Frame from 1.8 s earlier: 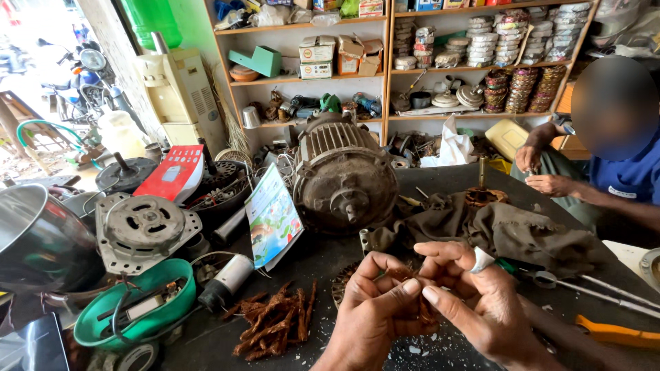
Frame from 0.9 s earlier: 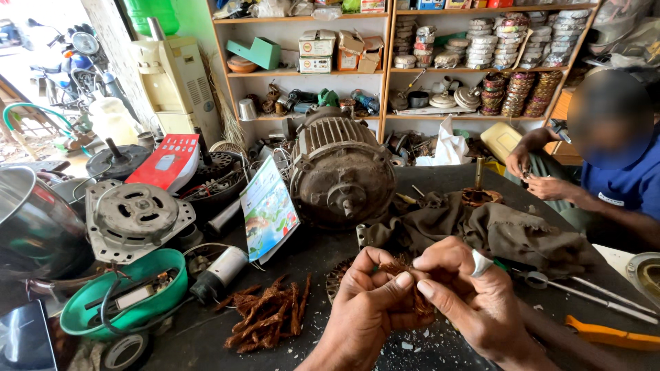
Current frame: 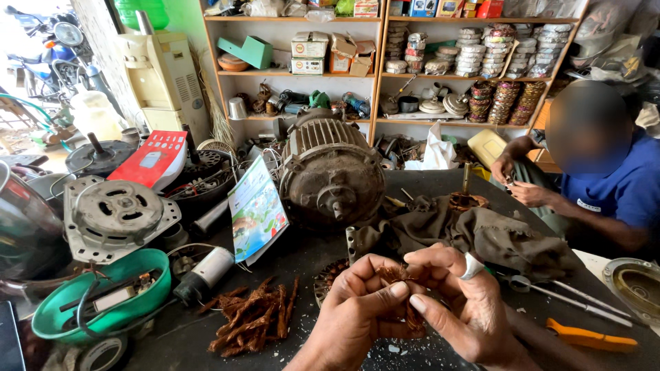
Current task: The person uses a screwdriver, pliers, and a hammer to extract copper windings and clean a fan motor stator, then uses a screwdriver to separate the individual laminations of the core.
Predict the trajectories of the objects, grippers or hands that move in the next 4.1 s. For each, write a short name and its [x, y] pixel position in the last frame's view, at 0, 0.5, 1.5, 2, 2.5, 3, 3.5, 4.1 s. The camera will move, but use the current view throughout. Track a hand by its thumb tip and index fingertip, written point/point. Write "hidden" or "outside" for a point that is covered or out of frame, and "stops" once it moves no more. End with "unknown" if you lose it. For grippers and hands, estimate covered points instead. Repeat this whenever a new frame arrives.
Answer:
left hand: [402, 281]/[402, 274] [400, 280]/[404, 274] [398, 281]/[401, 274] [398, 281]/[396, 273] [398, 278]/[398, 272] [397, 277]/[391, 267] [395, 279]/[383, 267] [396, 281]/[385, 269]
right hand: [420, 301]/[412, 260] [417, 298]/[413, 257] [418, 297]/[417, 249] [415, 297]/[416, 261] [415, 293]/[409, 261] [413, 281]/[410, 283] [417, 278]/[407, 265] [420, 279]/[414, 255]

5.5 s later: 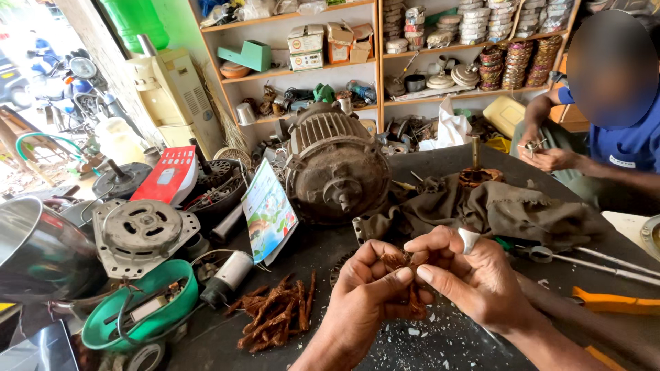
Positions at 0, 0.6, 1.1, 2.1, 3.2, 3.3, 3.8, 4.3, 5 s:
right hand: [426, 270]/[415, 252] [424, 268]/[420, 259] [422, 270]/[416, 259] [429, 274]/[419, 253] [420, 268]/[415, 265] [421, 268]/[419, 265] [422, 269]/[423, 267] [424, 269]/[421, 258] [420, 267]/[423, 268]

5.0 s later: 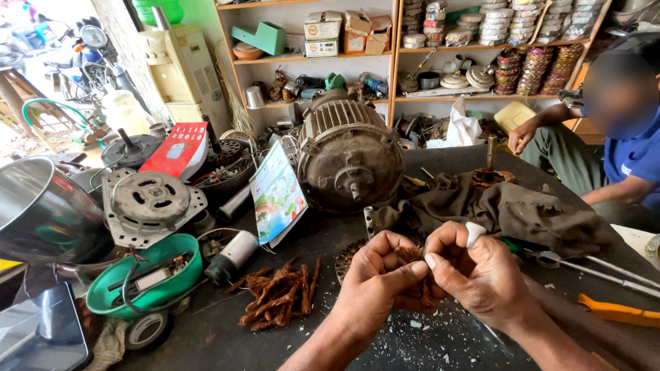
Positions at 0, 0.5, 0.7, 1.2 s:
right hand: [433, 261]/[435, 262] [436, 263]/[431, 242] [435, 263]/[430, 248] [436, 263]/[429, 249]

